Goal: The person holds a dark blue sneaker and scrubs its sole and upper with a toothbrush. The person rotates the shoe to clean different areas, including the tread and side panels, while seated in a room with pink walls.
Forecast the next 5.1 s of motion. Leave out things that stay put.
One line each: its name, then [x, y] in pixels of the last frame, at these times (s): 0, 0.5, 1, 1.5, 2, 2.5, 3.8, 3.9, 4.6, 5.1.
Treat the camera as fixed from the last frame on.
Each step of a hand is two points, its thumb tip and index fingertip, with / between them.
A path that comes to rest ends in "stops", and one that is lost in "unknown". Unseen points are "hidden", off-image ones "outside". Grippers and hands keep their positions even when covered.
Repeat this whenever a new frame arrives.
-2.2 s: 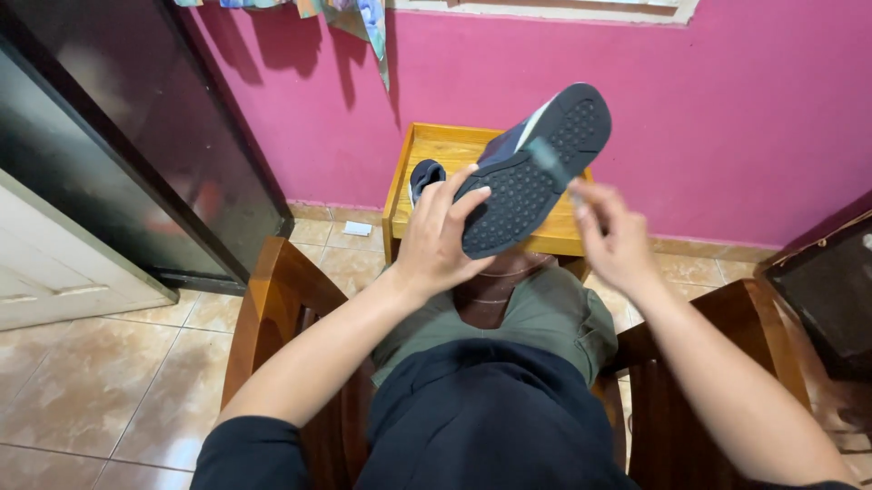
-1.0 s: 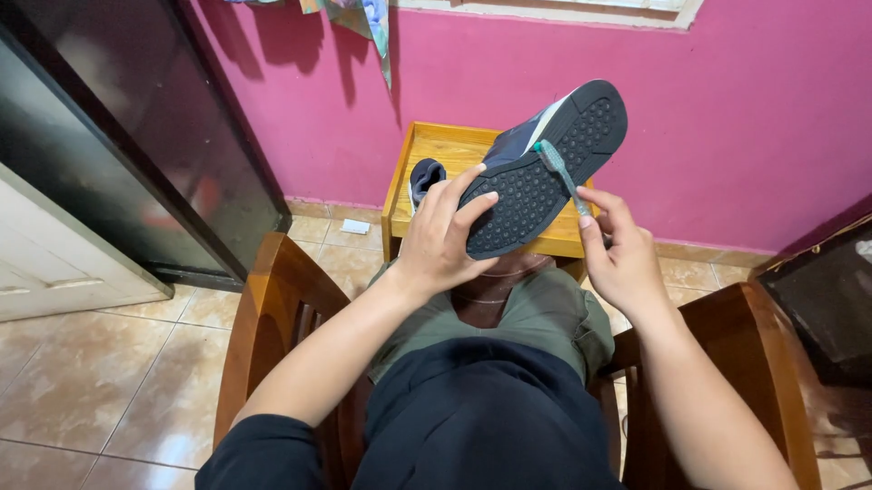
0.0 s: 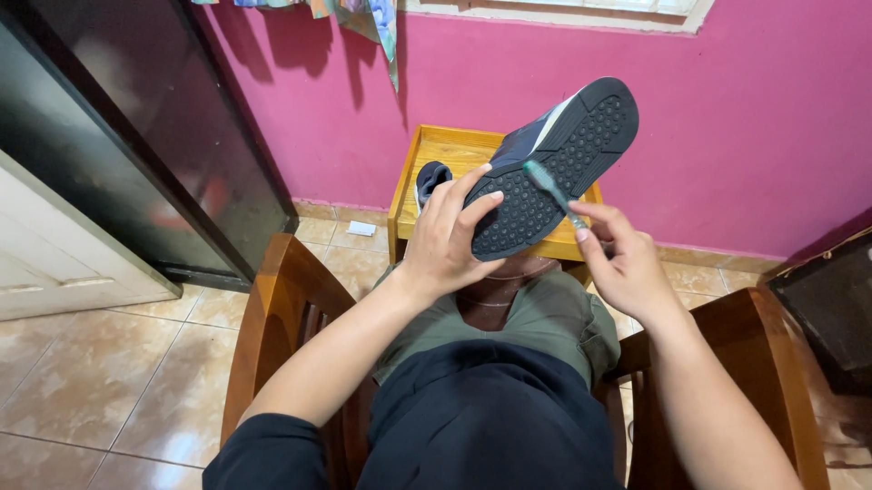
teal toothbrush: [564, 206] [580, 192] [570, 203] [582, 193] [568, 200] [574, 200] [578, 194] [577, 194] [594, 180] [556, 217]
right hand: [586, 234]/[573, 211] [598, 226]/[588, 198] [590, 230]/[579, 204] [599, 223]/[592, 194] [589, 229]/[580, 200] [585, 232]/[586, 201] [592, 230]/[589, 202] [592, 231]/[589, 203] [598, 226]/[596, 191] [585, 243]/[565, 219]

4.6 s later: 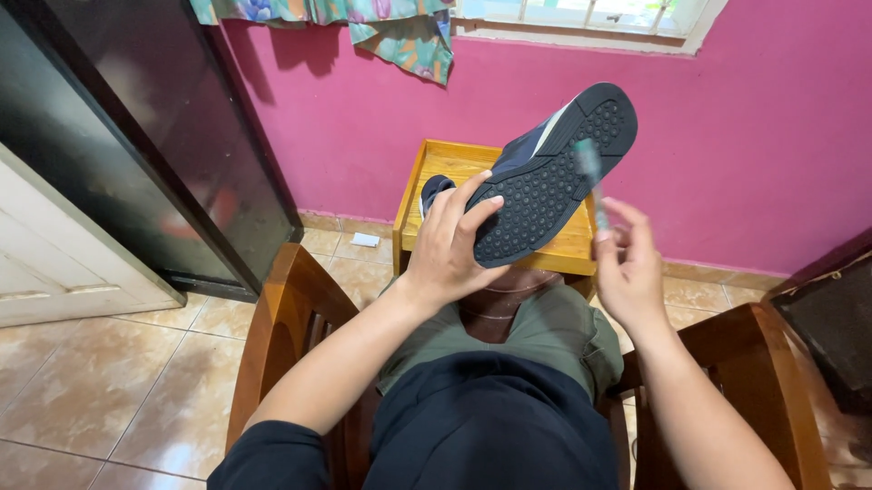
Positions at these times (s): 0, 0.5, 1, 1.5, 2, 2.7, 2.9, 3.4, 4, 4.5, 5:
teal toothbrush: [597, 195] [560, 230] [541, 239] [572, 218] [584, 209] [596, 198] [586, 203] [591, 201] [601, 196] [579, 209] [562, 223]
right hand: [601, 240]/[599, 206] [588, 256]/[569, 232] [566, 259]/[546, 237] [599, 251]/[582, 226] [599, 246]/[585, 218] [614, 235]/[607, 205] [608, 239]/[598, 209] [611, 237]/[601, 204] [615, 235]/[609, 200] [598, 239]/[585, 210] [587, 249]/[570, 224]

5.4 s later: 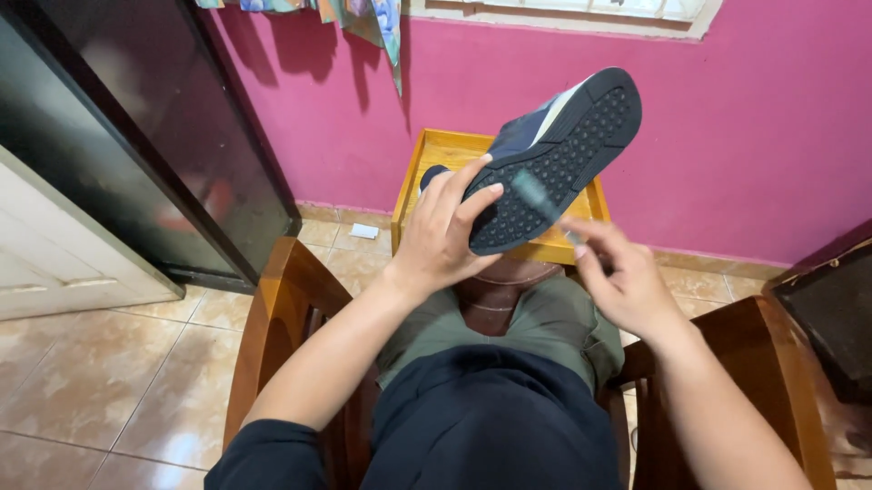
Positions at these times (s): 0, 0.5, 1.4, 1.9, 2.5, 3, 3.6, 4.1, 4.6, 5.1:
teal toothbrush: [557, 219] [579, 204] [555, 226] [565, 232] [636, 177] [574, 211] [590, 198] [565, 217] [581, 201] [552, 228]
left hand: [509, 232]/[503, 186] [514, 231]/[514, 194] [513, 230]/[513, 189] [515, 238]/[503, 194] [511, 238]/[498, 191] [508, 233]/[502, 182] [510, 235]/[502, 185] [511, 247]/[514, 200] [507, 230]/[495, 180] [500, 229]/[485, 166]
right hand: [578, 251]/[559, 223] [593, 248]/[590, 211] [576, 255]/[556, 228] [596, 260]/[576, 239] [646, 217]/[643, 183] [600, 244]/[584, 218] [606, 234]/[598, 205] [580, 247]/[569, 220] [597, 234]/[589, 204] [572, 247]/[558, 222]

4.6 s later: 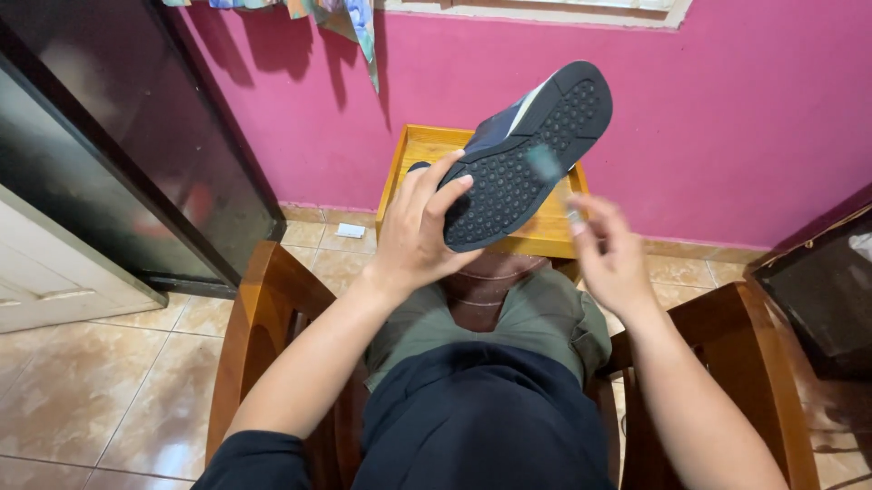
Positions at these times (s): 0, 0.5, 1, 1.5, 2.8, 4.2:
dark blue sneaker: [523, 155] [513, 153] [520, 166] [525, 170] [524, 176] [529, 181]
teal toothbrush: [563, 195] [535, 222] [547, 212] [536, 221] [561, 206] [567, 202]
left hand: [489, 227]/[473, 177] [482, 226]/[464, 163] [481, 234]/[481, 178] [483, 242]/[488, 181] [483, 241]/[490, 184] [486, 242]/[491, 203]
right hand: [579, 227]/[570, 197] [556, 241]/[540, 216] [575, 241]/[555, 217] [552, 245]/[536, 217] [585, 235]/[566, 208] [580, 222]/[569, 195]

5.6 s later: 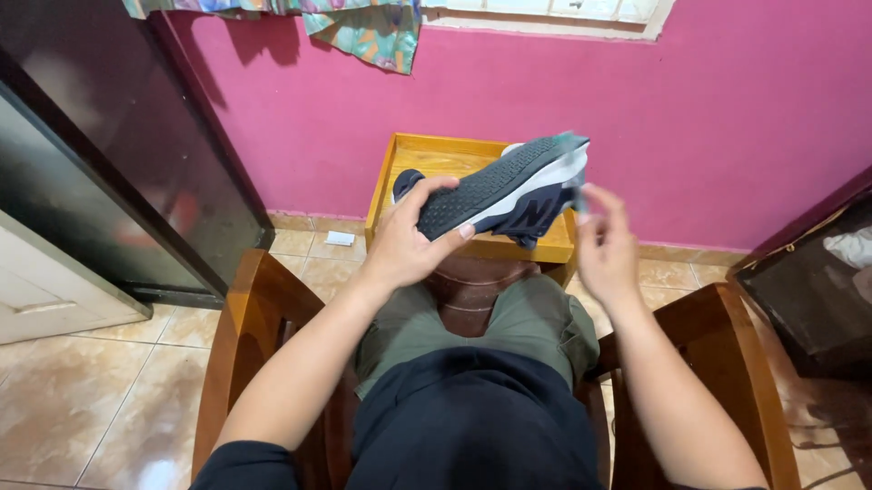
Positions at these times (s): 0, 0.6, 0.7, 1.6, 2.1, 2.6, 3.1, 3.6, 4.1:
dark blue sneaker: [507, 191] [508, 186] [507, 181] [509, 177] [513, 178] [519, 187] [518, 188] [530, 213] [545, 198]
teal toothbrush: [578, 186] [528, 214] [528, 224] [552, 201] [593, 179] [604, 176] [609, 186] [623, 204] [617, 231]
left hand: [474, 235]/[458, 184] [468, 221]/[457, 188] [462, 215]/[453, 185] [465, 219]/[454, 185] [464, 221]/[454, 183] [472, 232]/[463, 194] [473, 248]/[460, 195] [465, 276]/[501, 253] [459, 222]/[428, 178]
right hand: [587, 221]/[585, 187] [535, 252]/[532, 222] [540, 252]/[535, 226] [570, 227]/[563, 198] [598, 220]/[603, 188] [603, 216]/[613, 187] [619, 204]/[599, 202] [590, 201]/[601, 205] [646, 214]/[595, 212]

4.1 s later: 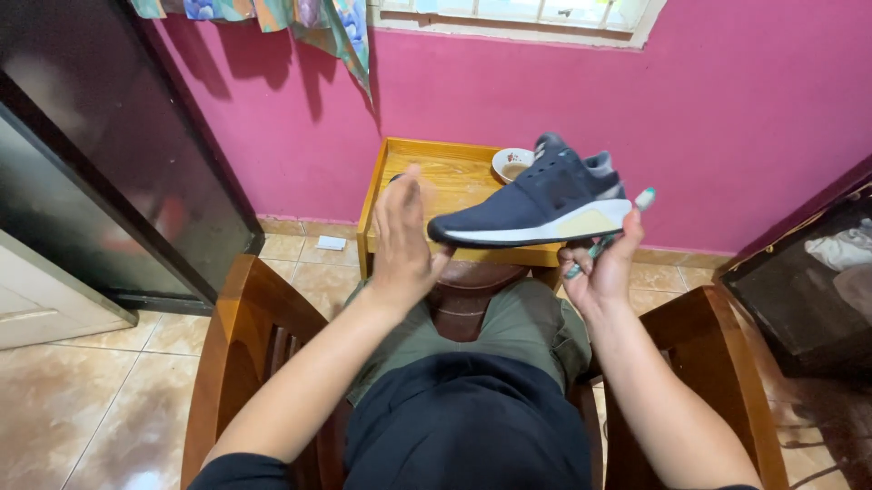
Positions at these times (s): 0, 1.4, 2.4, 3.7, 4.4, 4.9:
dark blue sneaker: [537, 201] [452, 174] [455, 176] [473, 190] stops
teal toothbrush: [608, 234] [548, 204] [547, 201] [509, 229] [508, 241] [497, 260]
left hand: [453, 225]/[422, 181] [452, 227]/[411, 195] [450, 229]/[416, 194] [480, 255]/[424, 184] [477, 246]/[429, 201] [476, 244]/[433, 205]
right hand: [636, 217]/[586, 215] [552, 246]/[558, 207] [548, 242]/[554, 202] [524, 265]/[518, 234] [539, 266]/[513, 236] [537, 286]/[508, 264]

